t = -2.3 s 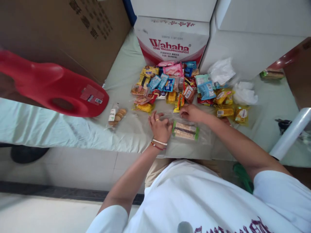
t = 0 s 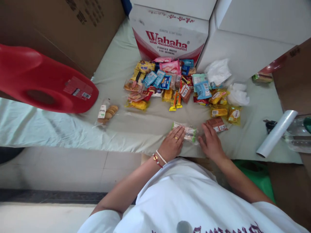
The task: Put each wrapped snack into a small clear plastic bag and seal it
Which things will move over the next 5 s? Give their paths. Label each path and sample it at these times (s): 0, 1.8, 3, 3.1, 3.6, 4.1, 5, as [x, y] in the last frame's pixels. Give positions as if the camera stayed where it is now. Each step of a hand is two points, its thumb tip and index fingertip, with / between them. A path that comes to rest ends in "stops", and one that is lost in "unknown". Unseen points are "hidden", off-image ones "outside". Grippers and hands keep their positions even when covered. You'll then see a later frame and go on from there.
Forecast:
green-edged wafer snack pack: [186, 132] [287, 112] [266, 71] stops
clear plastic bag: [190, 133] [287, 112] [266, 71] stops
clear plastic bag: hidden hidden hidden hidden [221, 72] [236, 73] [170, 142]
left hand: [182, 141]/[188, 132] [164, 145]/[169, 141] [155, 142]/[157, 138] [154, 142]/[157, 138] [155, 143]/[159, 139] [154, 143]/[158, 142] [155, 129]/[155, 131]
right hand: [199, 137]/[196, 128] [285, 116]/[289, 117] unknown

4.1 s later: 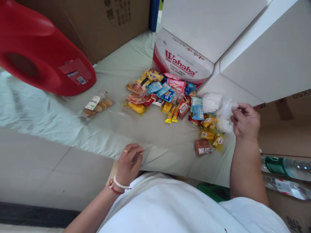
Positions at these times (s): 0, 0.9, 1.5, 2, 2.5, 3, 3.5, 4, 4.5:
clear plastic bag: [228, 109] [161, 155] [160, 137] [183, 147] [187, 153] [188, 158] [185, 144] [175, 144] [166, 139]
left hand: [142, 152]/[146, 152] [149, 138]/[148, 140] [134, 139]/[133, 144] [176, 146]/[172, 145] [172, 144]/[171, 147] [186, 156]/[181, 159] [176, 143]/[172, 146] [164, 138]/[158, 142] [152, 131]/[147, 135]
right hand: [228, 109]/[229, 108] [179, 158]/[176, 158] [175, 144]/[175, 144] [172, 164]/[166, 164] [179, 171]/[173, 172] [176, 179]/[173, 183] [188, 150]/[190, 147] [186, 143]/[186, 142] [185, 159]/[180, 156]

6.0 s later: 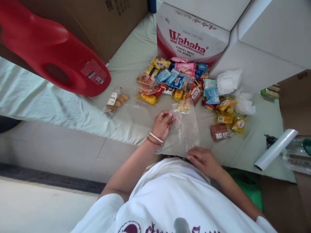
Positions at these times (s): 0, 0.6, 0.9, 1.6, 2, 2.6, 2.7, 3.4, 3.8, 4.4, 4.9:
brown snack packet: [220, 132] [220, 132] [220, 132] [220, 132] [220, 132] [220, 132] [220, 132] [220, 132] [226, 134] [189, 135] [168, 135]
clear plastic bag: [187, 126] [184, 124] [192, 132] [193, 133] [197, 124] [185, 134] [181, 135] [183, 135] [184, 136] [172, 135] [170, 138]
left hand: [174, 113]/[170, 115] [172, 121]/[170, 123] [188, 128]/[184, 129] [184, 128]/[178, 130] [187, 136]/[185, 129] [165, 119]/[161, 122] [166, 118]/[161, 119] [176, 143]/[172, 138] [163, 148]/[173, 130] [173, 161]/[172, 136] [155, 135]/[164, 128]
right hand: [191, 155]/[188, 156] [188, 125]/[187, 126] [188, 126]/[189, 127] [194, 131]/[187, 124] [188, 128]/[188, 130] [209, 124]/[209, 125] [207, 121]/[208, 121] [192, 153]/[185, 146] [226, 139]/[227, 133] [193, 142]/[186, 134] [174, 141]/[164, 129]

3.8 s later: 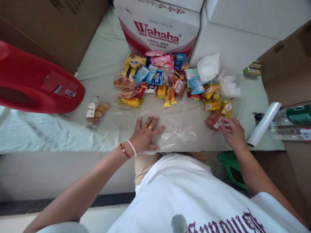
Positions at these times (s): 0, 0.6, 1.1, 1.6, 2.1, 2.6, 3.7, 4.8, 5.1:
brown snack packet: [214, 121] [175, 132] [158, 134] [193, 115] [165, 127] [169, 126] [167, 124] [163, 128] [163, 128]
clear plastic bag: [176, 131] [164, 133] [163, 136] [166, 133] [161, 135] [163, 132] [168, 135] [161, 137] [159, 131]
left hand: [158, 148]/[164, 128] [170, 159]/[164, 134] [146, 137]/[154, 128] [155, 143]/[146, 126] [148, 138]/[145, 129] [142, 136]/[147, 128] [147, 138]/[148, 145] [142, 143]/[145, 148] [140, 134]/[137, 136]
right hand: [216, 126]/[217, 119] [183, 137]/[174, 131] [166, 139]/[154, 130] [191, 122]/[190, 112] [164, 134]/[162, 123] [179, 153]/[176, 149] [172, 128]/[168, 119] [177, 127]/[179, 130] [175, 114]/[178, 116]

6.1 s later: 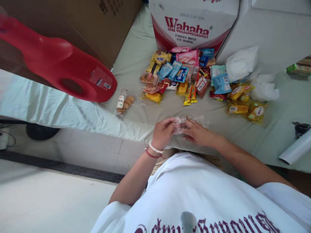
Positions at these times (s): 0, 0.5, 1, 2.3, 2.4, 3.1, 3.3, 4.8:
brown snack packet: [180, 125] [180, 122] [176, 124] [286, 75] [295, 71] stops
clear plastic bag: [184, 126] [187, 124] [176, 124] [284, 77] [294, 73] stops
clear plastic bag: hidden hidden hidden hidden hidden [260, 63] [211, 109] [190, 131]
left hand: [173, 124]/[176, 122] [186, 131]/[188, 124] [177, 129]/[175, 124] [163, 132]/[165, 131] [163, 131]/[165, 130] [164, 132]/[167, 131] [185, 128]/[185, 127] [176, 124]/[173, 122]
right hand: [185, 136]/[177, 132] [193, 121]/[192, 121] [180, 118]/[179, 120] unknown

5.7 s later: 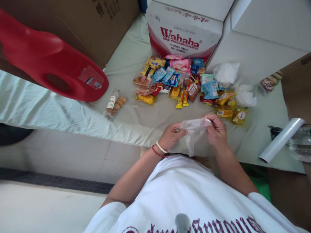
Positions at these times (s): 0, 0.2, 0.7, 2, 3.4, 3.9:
clear plastic bag: [194, 131] [191, 127] [190, 130] [194, 128] [210, 120] [205, 120]
left hand: [191, 132]/[184, 134] [187, 126]/[177, 129] [168, 105]/[166, 111] [179, 122]/[184, 110] [221, 123]/[213, 125] [217, 126]/[210, 127]
right hand: [205, 122]/[202, 120] [194, 126]/[198, 111] [199, 120]/[200, 122] [199, 130]/[201, 127] [214, 132]/[210, 126] [210, 135]/[204, 131]

